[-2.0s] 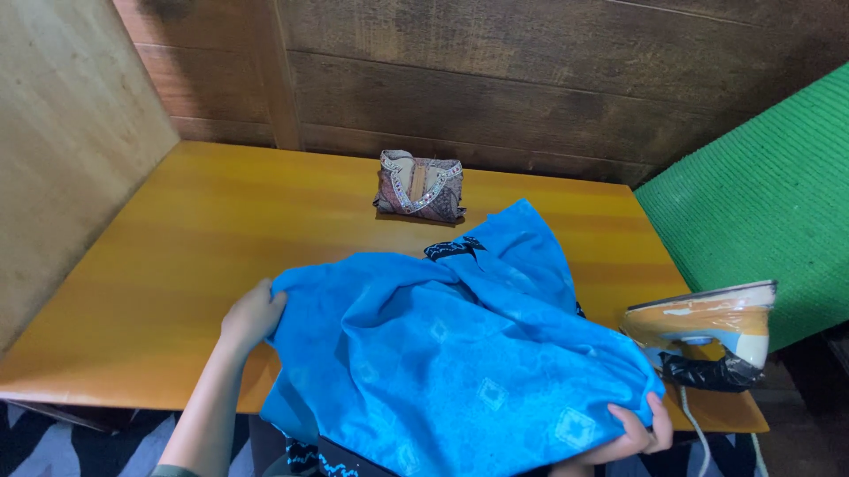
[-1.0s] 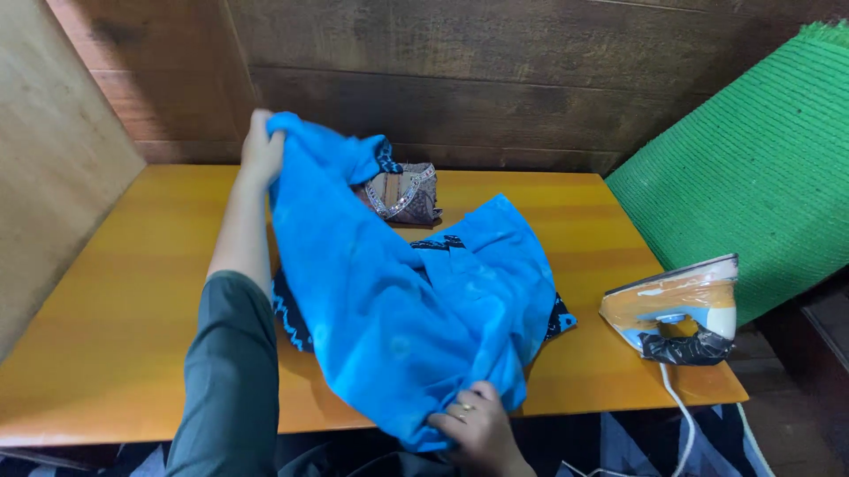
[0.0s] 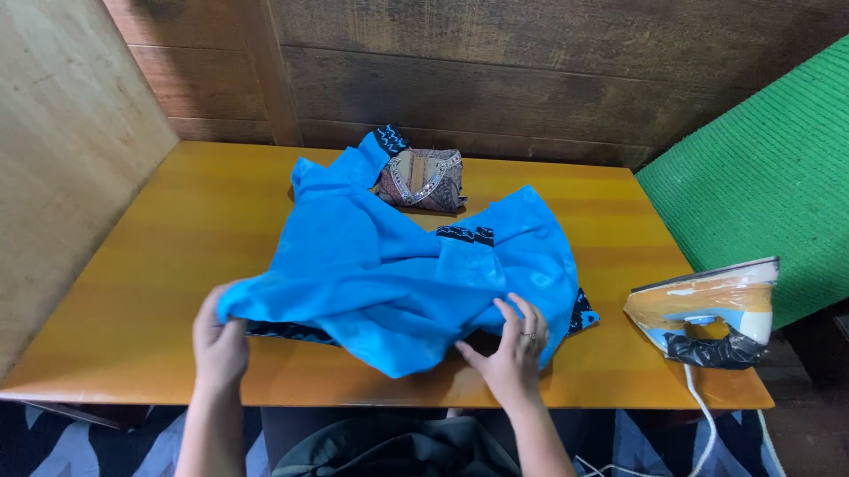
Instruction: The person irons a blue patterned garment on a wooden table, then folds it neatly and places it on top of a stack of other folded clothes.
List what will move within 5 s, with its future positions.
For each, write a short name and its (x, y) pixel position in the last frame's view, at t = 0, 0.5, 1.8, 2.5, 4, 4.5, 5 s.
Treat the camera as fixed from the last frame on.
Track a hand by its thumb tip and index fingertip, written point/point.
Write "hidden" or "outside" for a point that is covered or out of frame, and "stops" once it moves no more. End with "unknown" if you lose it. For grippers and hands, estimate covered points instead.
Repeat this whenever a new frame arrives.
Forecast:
blue patterned shirt with black trim: (411, 272) (388, 263) (400, 260) (410, 282) (399, 288) stops
left hand: (242, 310)/(251, 288) (160, 275)/(168, 248) (203, 318)/(223, 306) (252, 387)/(248, 357) (195, 280)/(182, 296) (211, 331)/(207, 351) (213, 340)/(197, 351)
right hand: (457, 341)/(497, 304) (581, 290)/(574, 266) (563, 342)/(569, 304) (647, 408)/(651, 376) (615, 339)/(636, 340) (640, 349)/(644, 358) (634, 357)/(647, 367)

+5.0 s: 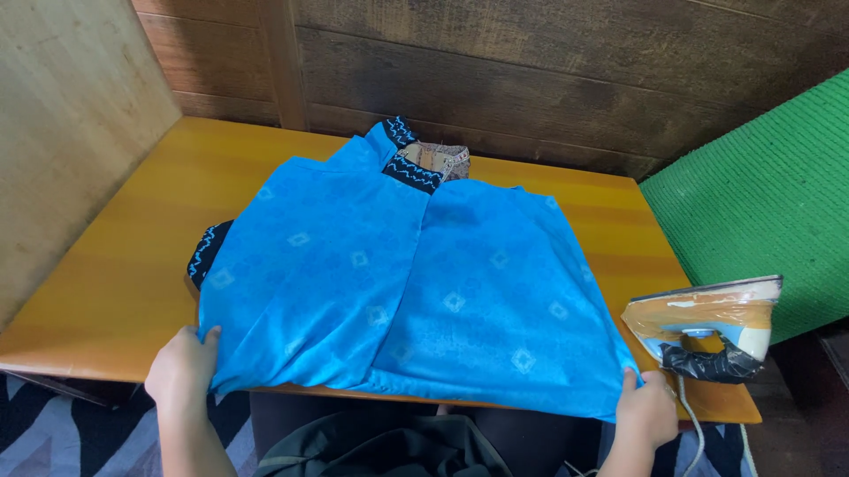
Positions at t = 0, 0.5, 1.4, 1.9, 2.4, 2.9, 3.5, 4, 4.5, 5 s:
left hand: (214, 323)/(196, 334) (212, 343)/(201, 364) (207, 342)/(195, 375) (205, 332)/(192, 369) (214, 279)/(175, 288) (210, 281)/(191, 286) (207, 280)/(192, 286) (210, 284)/(185, 271) (209, 283)/(188, 276) (210, 283)/(190, 281)
right hand: (632, 368)/(644, 379) (616, 380)/(627, 388) (640, 383)/(649, 396) (628, 380)/(652, 385) (568, 238)/(589, 230) (555, 228)/(559, 232) (540, 225)/(567, 236) (566, 214)/(570, 207) (566, 216)/(602, 214) (573, 220)/(574, 213)

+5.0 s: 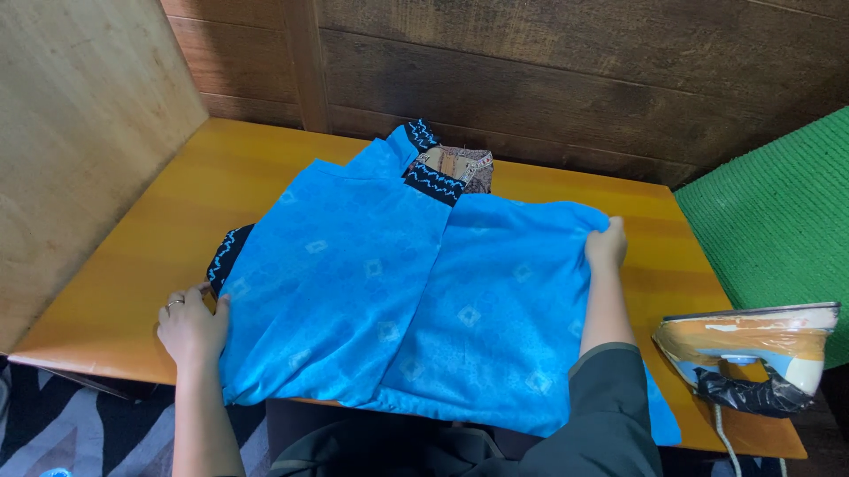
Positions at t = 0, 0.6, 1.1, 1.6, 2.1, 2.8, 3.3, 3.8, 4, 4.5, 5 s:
blue patterned shirt with black trim: (424, 294) (428, 296) (427, 304) (421, 311) (423, 306) (421, 313) (428, 299) (426, 300) (424, 302) (421, 304) (414, 317)
left hand: (225, 294)/(205, 291) (227, 300)/(203, 293) (237, 258)/(213, 252) (239, 293)/(216, 290) (240, 391)/(231, 384) (183, 372)/(181, 372) (258, 282)/(246, 277) (249, 304)/(236, 314) (224, 315)/(216, 320) (197, 347)/(189, 347) (131, 396)/(119, 404)
right hand: (602, 236)/(603, 229) (598, 237)/(613, 227) (563, 260)/(574, 245) (551, 321)/(551, 294) (625, 470)/(634, 434) (686, 444)/(692, 438) (645, 356)/(669, 359) (629, 384)/(642, 381) (652, 387)/(665, 387) (553, 384)/(553, 370) (629, 445)/(629, 447)

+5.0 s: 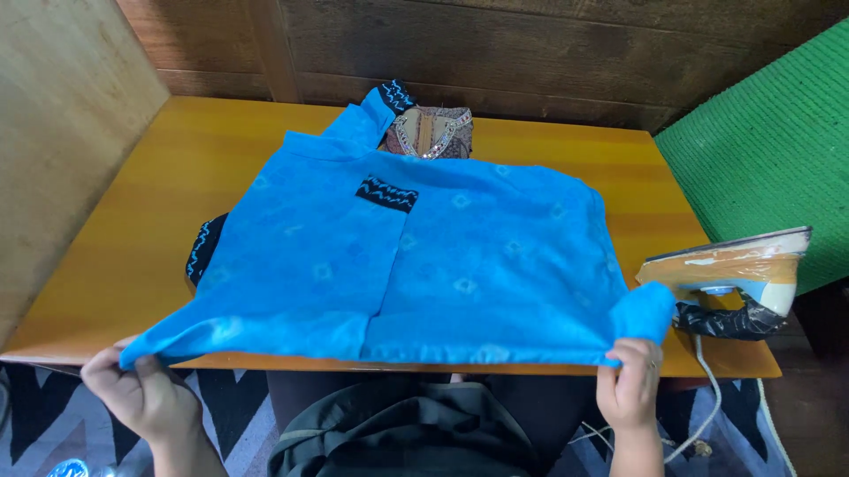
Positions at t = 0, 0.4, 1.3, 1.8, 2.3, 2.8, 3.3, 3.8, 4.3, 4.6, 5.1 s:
blue patterned shirt with black trim: (405, 258) (409, 266) (437, 91) (434, 213) (409, 287) (403, 263) (415, 266) (411, 262) (401, 268) (387, 259) (401, 256)
left hand: (138, 350)/(127, 357) (167, 348)/(125, 347) (189, 1)/outside (159, 221)/(138, 198) (182, 383)/(167, 385) (238, 241)/(215, 211) (263, 258)/(237, 240) (256, 262)/(234, 242) (203, 250)/(211, 259) (175, 270)/(182, 281) (210, 273)/(208, 278)
right hand: (611, 353)/(611, 354) (657, 349)/(642, 343) (701, 33)/(687, 16) (710, 271)/(702, 241) (622, 378)/(616, 372) (561, 250)/(561, 238) (389, 214)/(384, 204) (344, 189)/(345, 183) (362, 90)/(367, 82) (463, 9)/(472, 6) (630, 138)/(642, 126)

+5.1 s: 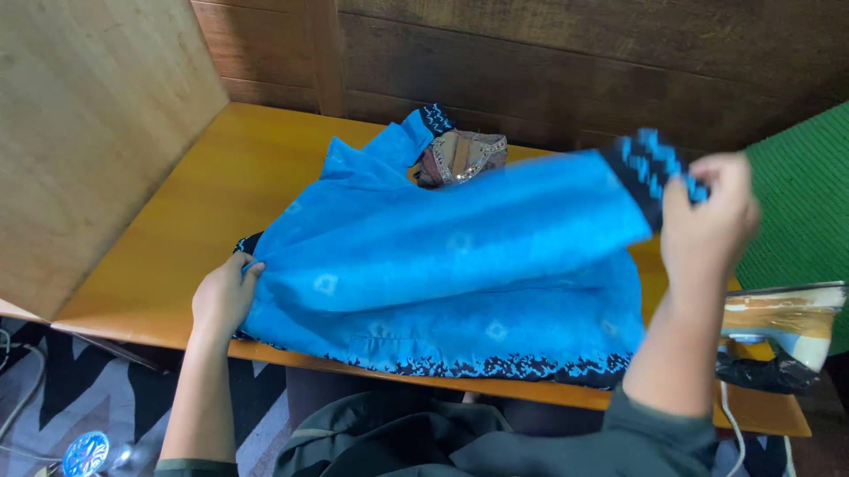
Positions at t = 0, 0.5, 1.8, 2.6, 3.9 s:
blue patterned shirt with black trim: (438, 272) (435, 280) (437, 284) (430, 292) (428, 287)
left hand: (260, 264)/(256, 269) (288, 270)/(283, 264) (252, 253)/(231, 251) (236, 279)/(208, 272) (345, 141)/(349, 144)
right hand: (680, 184)/(695, 174) (610, 348)/(631, 348) (608, 325)/(636, 307) (641, 342)/(662, 352) (599, 232)/(601, 226)

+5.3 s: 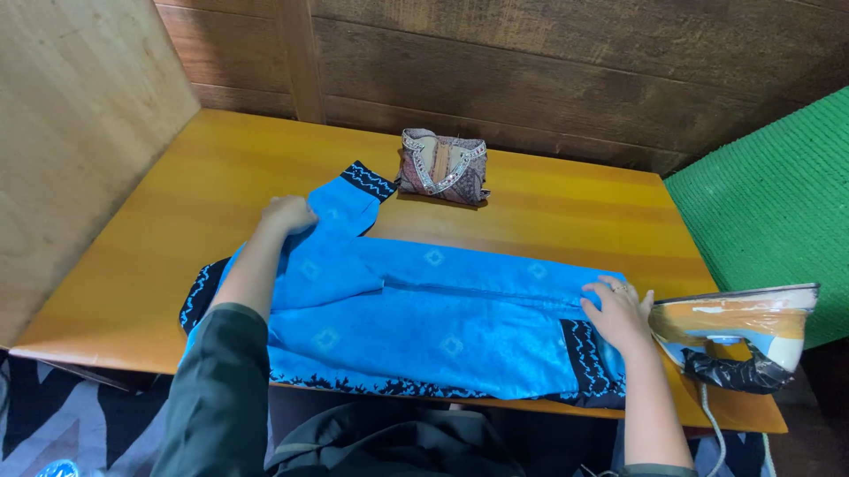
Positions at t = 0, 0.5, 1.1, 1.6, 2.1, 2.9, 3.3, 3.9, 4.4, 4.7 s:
left hand: (320, 215)/(307, 218) (390, 256)/(392, 257) (410, 390)/(415, 377) (337, 254)/(333, 233) (296, 226)/(285, 242) (303, 256)/(302, 249) (312, 260)/(302, 238) (388, 331)/(394, 292) (304, 304)/(286, 272) (298, 295)/(285, 269)
right hand: (583, 297)/(581, 288) (503, 253)/(473, 246) (406, 334)/(403, 300) (580, 321)/(592, 299) (630, 320)/(632, 299) (585, 325)/(589, 334) (569, 333)/(600, 326) (515, 314)/(531, 295) (597, 280)/(631, 280) (586, 279)/(614, 287)

